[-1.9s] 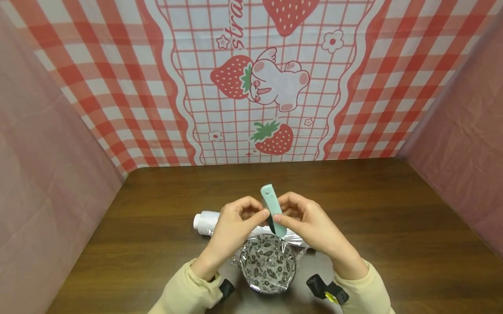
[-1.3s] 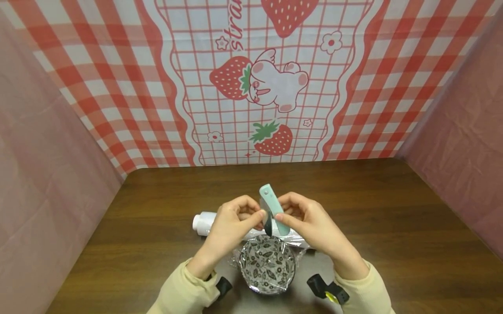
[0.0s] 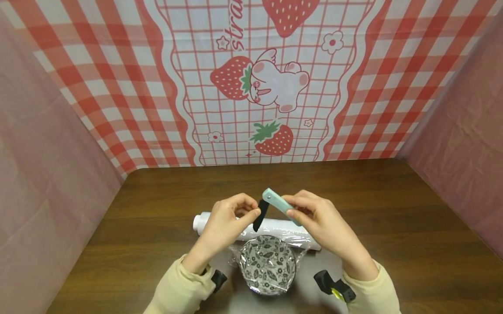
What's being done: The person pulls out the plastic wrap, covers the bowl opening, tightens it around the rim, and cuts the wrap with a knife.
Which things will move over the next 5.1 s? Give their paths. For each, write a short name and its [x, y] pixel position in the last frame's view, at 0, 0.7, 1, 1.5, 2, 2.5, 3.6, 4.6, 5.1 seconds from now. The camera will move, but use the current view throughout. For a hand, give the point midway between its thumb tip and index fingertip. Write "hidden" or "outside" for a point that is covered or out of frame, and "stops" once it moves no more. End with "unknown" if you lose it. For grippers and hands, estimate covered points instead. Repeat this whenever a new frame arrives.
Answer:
mint green folding knife: [274, 204] [273, 204] [272, 209] [271, 214] [269, 219] [266, 221] [256, 213] [243, 211] [228, 215]
left hand: [263, 210] [256, 205] [253, 204] [253, 205] [255, 208] [254, 208] [213, 215] [220, 235] [220, 236]
right hand: [287, 206] [288, 209] [287, 214] [286, 218] [284, 222] [284, 226] [269, 217] [252, 215] [239, 216]

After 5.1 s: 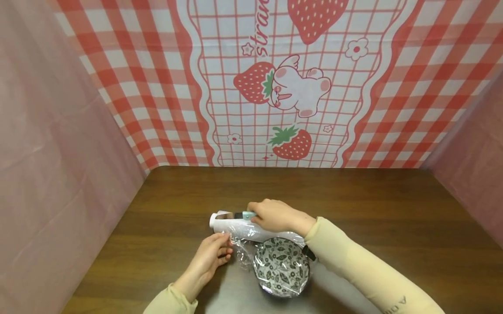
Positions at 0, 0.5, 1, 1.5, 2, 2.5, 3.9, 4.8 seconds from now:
mint green folding knife: [244, 215] [243, 214] [240, 213] [239, 214] [237, 214] [234, 218] [244, 220] [249, 219]
right hand: [255, 217] [254, 216] [251, 217] [250, 217] [247, 216] [243, 218] [256, 220] [262, 220]

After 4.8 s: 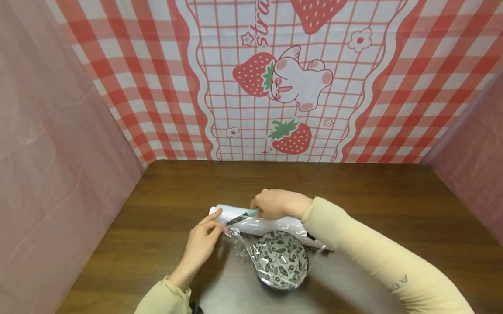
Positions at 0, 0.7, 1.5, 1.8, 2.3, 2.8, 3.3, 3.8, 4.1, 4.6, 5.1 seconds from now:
mint green folding knife: [248, 215] [256, 216] [267, 220] [271, 220] [275, 221] [280, 221] [288, 224] [295, 225] [298, 226] [306, 227] [313, 230]
right hand: [261, 216] [269, 217] [280, 221] [283, 222] [289, 223] [292, 223] [300, 224] [308, 227] [311, 229] [318, 231] [327, 233]

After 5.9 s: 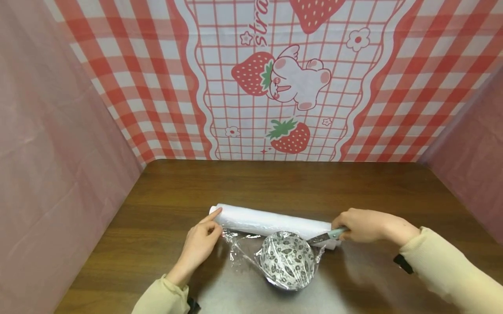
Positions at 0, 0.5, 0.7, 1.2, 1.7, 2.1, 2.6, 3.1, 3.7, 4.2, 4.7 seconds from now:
mint green folding knife: [329, 235] [340, 237] [346, 240] [359, 245] [375, 251] [401, 256] [408, 263] [392, 267] [387, 273] [387, 276] [385, 278]
left hand: [225, 231] [225, 231] [225, 231] [226, 231] [226, 232] [228, 231] [230, 223] [231, 222] [233, 222] [232, 222] [229, 221]
right hand: [342, 238] [352, 241] [358, 243] [367, 246] [381, 250] [404, 258] [405, 268] [388, 270] [379, 275] stops

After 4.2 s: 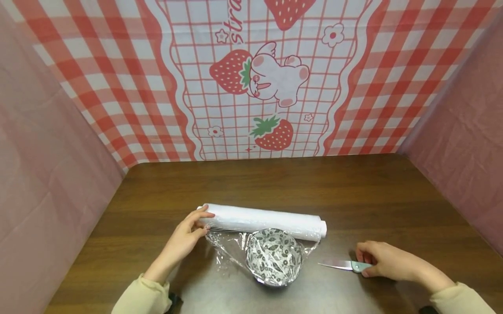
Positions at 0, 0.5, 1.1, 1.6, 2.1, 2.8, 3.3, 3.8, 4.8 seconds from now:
left hand: [217, 222] [214, 222] [214, 223] [235, 224] [260, 228] [266, 228] stops
right hand: [363, 267] [363, 267] [359, 256] [328, 234] [300, 224] [284, 223] [282, 225] [284, 223] [289, 223]

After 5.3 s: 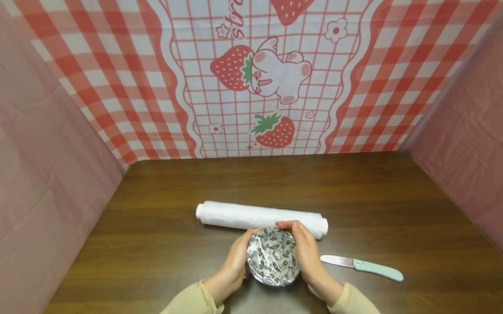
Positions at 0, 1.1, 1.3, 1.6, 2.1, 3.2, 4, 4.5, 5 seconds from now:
left hand: [263, 228] [261, 231] [261, 231] [262, 228] [261, 225] [259, 225] [257, 222] [267, 221] [293, 234]
right hand: [291, 221] [287, 225] [286, 224] [288, 225] [288, 224] [284, 223] [292, 221] [298, 226] [314, 232]

